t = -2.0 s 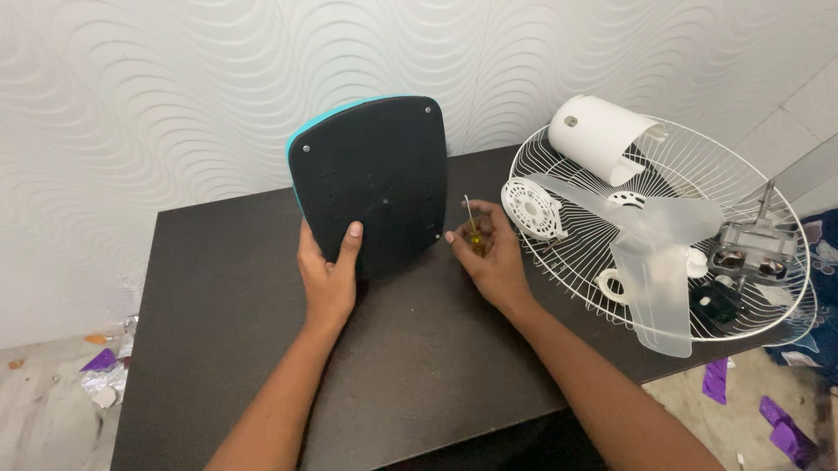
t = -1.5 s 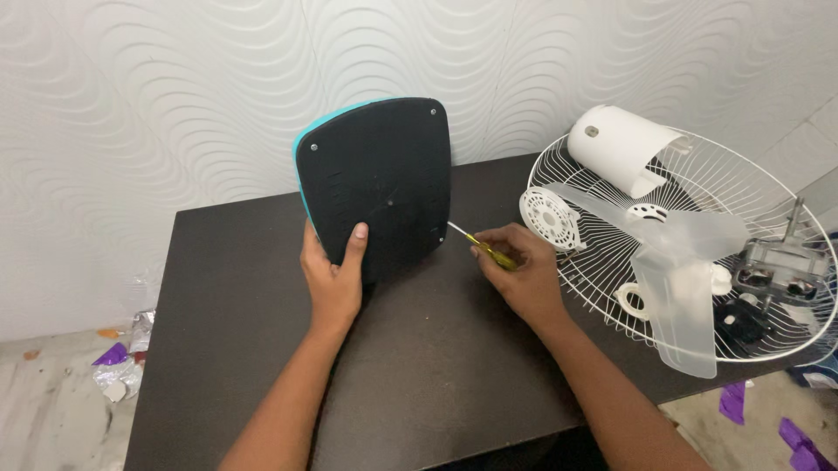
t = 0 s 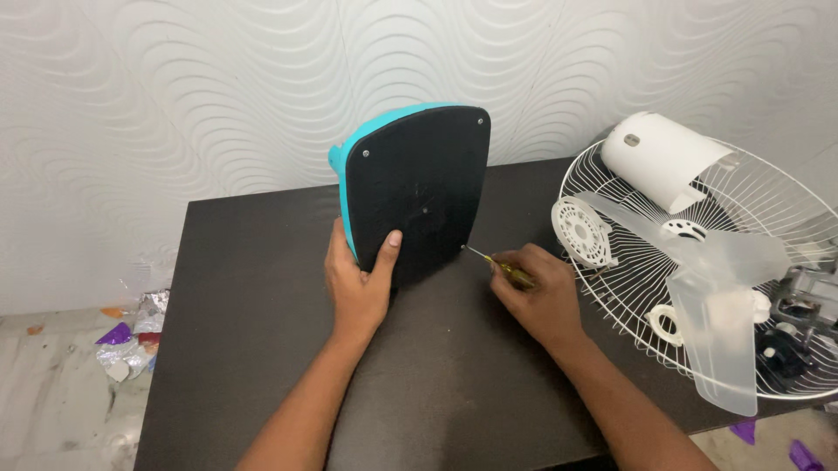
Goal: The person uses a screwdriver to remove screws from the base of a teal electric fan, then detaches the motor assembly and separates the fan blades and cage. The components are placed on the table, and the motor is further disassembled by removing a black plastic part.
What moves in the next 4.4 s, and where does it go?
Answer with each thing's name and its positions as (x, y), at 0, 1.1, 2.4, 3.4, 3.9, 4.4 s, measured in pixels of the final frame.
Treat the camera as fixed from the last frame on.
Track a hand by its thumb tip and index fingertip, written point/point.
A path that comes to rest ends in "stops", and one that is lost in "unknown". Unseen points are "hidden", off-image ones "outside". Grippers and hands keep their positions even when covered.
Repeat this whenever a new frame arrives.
left hand: (397, 233)/(371, 216) (404, 236)/(377, 226) (405, 236)/(380, 230) (406, 236)/(379, 236) (410, 236)/(382, 234) (420, 238)/(379, 222)

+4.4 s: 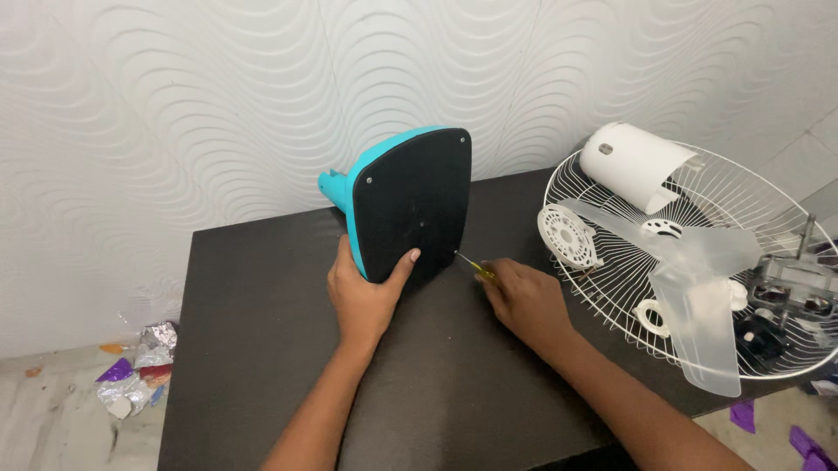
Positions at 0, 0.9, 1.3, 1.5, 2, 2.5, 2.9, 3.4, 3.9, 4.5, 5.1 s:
yellow-handled screwdriver: (483, 271) (482, 272) (483, 272) (485, 272) (481, 262) (477, 268) (481, 268) (485, 271) (473, 262) (510, 266) (482, 272)
right hand: (478, 279)/(488, 270) (478, 280)/(488, 273) (477, 280)/(486, 276) (478, 268)/(484, 271) (484, 273)/(490, 264) (474, 274)/(475, 263) (479, 266)/(476, 266) (478, 279)/(480, 265) (473, 272)/(476, 259) (513, 279)/(520, 270) (482, 281)/(482, 267)

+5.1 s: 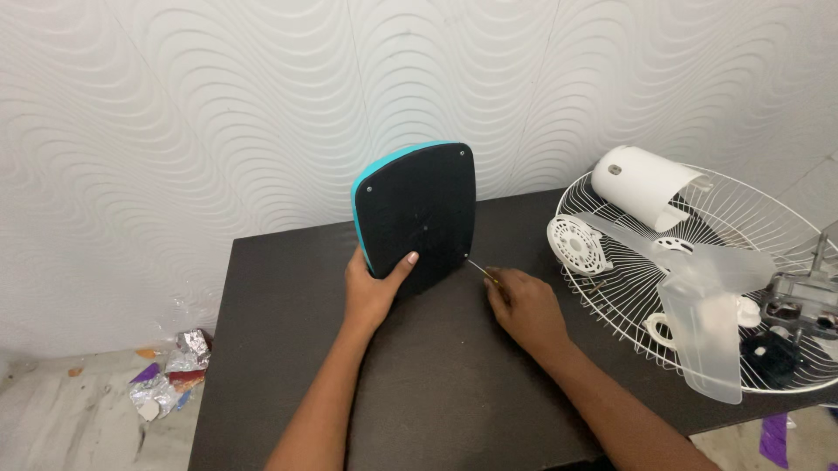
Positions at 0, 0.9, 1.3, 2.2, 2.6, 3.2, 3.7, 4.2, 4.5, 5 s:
teal fan base with black underside: (415, 212) (416, 213) (418, 214) (421, 219) (428, 237) (443, 247) (441, 251) stops
yellow-handled screwdriver: (488, 275) (480, 272) (485, 272) (513, 251) (529, 248) (518, 250) (519, 268) (711, 274) (729, 302) (799, 272)
translucent three-blade fan propeller: (698, 284) (698, 284) (698, 284) (698, 284) (698, 284) (698, 284) (698, 284) (698, 284) (690, 267) (690, 270)
left hand: (415, 256)/(395, 240) (419, 263)/(396, 246) (423, 266)/(398, 255) (391, 265)/(386, 243) (384, 259)/(384, 235) (387, 280)/(411, 250) (460, 297)/(461, 270) (475, 325)/(479, 288) stops
right hand: (487, 283)/(488, 271) (480, 284)/(483, 269) (484, 276)/(484, 269) (515, 250)/(506, 254) (530, 249)/(524, 251) (516, 255)/(514, 256) (514, 271)/(513, 266) (673, 272)/(700, 265) (687, 296)/(709, 267) (768, 279)/(760, 270)

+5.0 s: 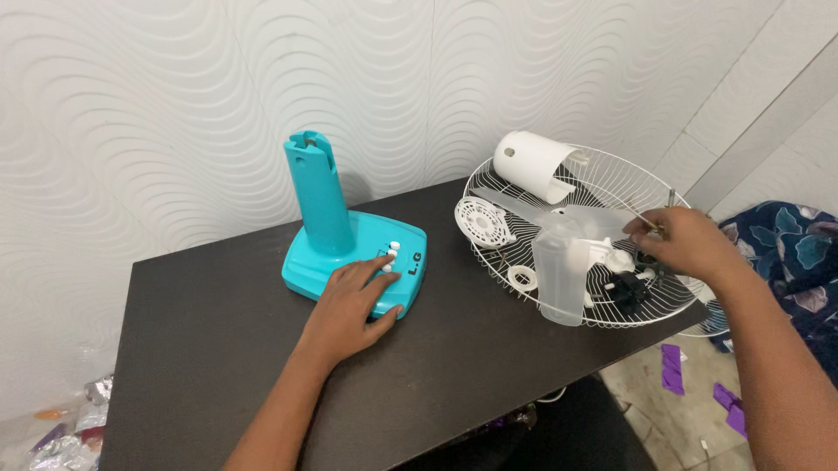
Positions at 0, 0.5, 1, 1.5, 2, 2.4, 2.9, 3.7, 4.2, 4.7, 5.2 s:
teal fan base with black underside: (343, 241) (343, 241) (343, 241) (343, 241) (343, 241) (347, 242) (356, 242) (354, 245) (353, 247) (350, 251) (347, 258)
yellow-handled screwdriver: (657, 230) (619, 247) (552, 257) (530, 233) (529, 241) (608, 202) (637, 215) (584, 226) (620, 235) hidden hidden
white plastic ring nut: (522, 277) (522, 277) (522, 277) (520, 250) (520, 268) stops
left hand: (398, 311)/(398, 275) (398, 311)/(398, 276) (398, 311)/(400, 276) (402, 311)/(401, 279) (370, 272)/(362, 256) (349, 266)/(302, 229) (351, 270)/(309, 227) (346, 278)/(307, 225) (346, 277)/(296, 222) (333, 277)/(285, 218) (326, 276)/(282, 222)
right hand: (637, 240)/(632, 233) (622, 270)/(620, 249) (538, 266)/(539, 260) (522, 253)/(520, 238) (520, 257)/(521, 237) (593, 204)/(598, 209) (621, 221)/(610, 218) (565, 229)/(561, 215) (603, 250)/(585, 216) (498, 274)/(516, 263) (554, 231)/(565, 218)

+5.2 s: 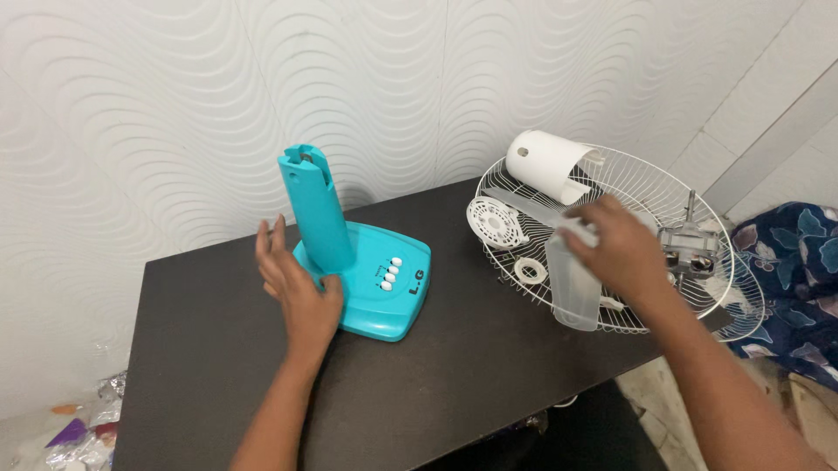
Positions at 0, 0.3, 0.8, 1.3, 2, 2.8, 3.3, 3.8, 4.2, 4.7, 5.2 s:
teal fan base with black underside: (344, 258) (330, 259) (331, 252) (330, 254) (251, 246) (234, 256) stops
gray metal fan motor: (689, 250) (677, 246) (683, 243) (719, 235) (385, 295) (369, 279) (368, 296) (373, 292) (369, 289) (356, 275) (366, 283)
left hand: (324, 276)/(279, 220) (382, 292)/(384, 262) (407, 317)/(405, 277) (410, 316)/(408, 276) (350, 280)/(332, 252) (364, 273)/(357, 244) (407, 340)/(391, 251) (409, 331)/(382, 252) (410, 326)/(380, 251) (408, 309)/(354, 235) (411, 310)/(376, 242)
right hand: (557, 233)/(569, 220) (653, 270)/(673, 214) (662, 275)/(688, 228) (697, 255)/(732, 214) (419, 303)/(422, 249) (414, 259)/(396, 249) (407, 267)/(396, 252) (408, 250)/(391, 257) (415, 251)/(398, 254) (405, 285)/(388, 239) (405, 283)/(394, 240)

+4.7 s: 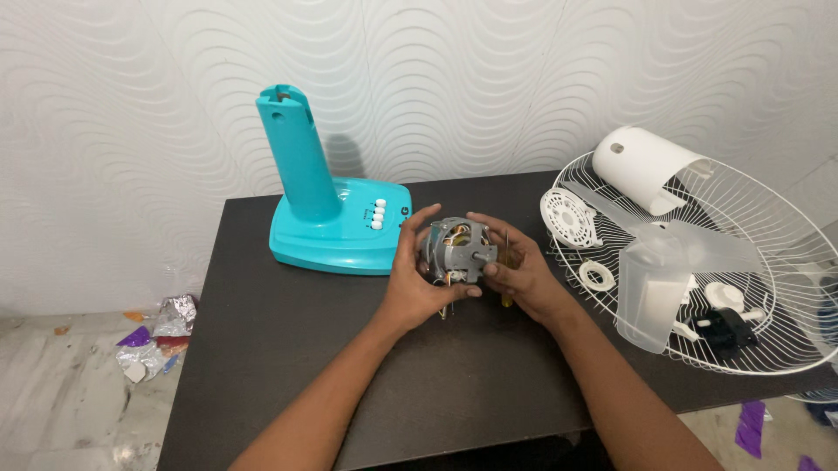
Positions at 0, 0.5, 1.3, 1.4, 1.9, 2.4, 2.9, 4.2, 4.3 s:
yellow-handled screwdriver: (505, 272) (506, 270) (506, 279) (521, 269) (755, 286) (679, 286) (775, 287) (781, 281) (778, 280)
translucent three-blade fan propeller: (656, 253) (656, 253) (656, 253) (656, 253) (656, 253) (656, 253) (656, 253) (719, 246) (717, 245)
left hand: (481, 293)/(437, 207) (482, 294)/(457, 218) (478, 277)/(442, 215) (475, 277)/(441, 214) (473, 281)/(440, 216) stops
right hand: (484, 268)/(468, 217) (484, 266)/(474, 218) (482, 253)/(474, 233) (495, 263)/(491, 249) (720, 271)/(721, 260) (666, 292)/(638, 274) (729, 296)/(734, 273) (761, 306)/(739, 275) (762, 305)/(738, 272)

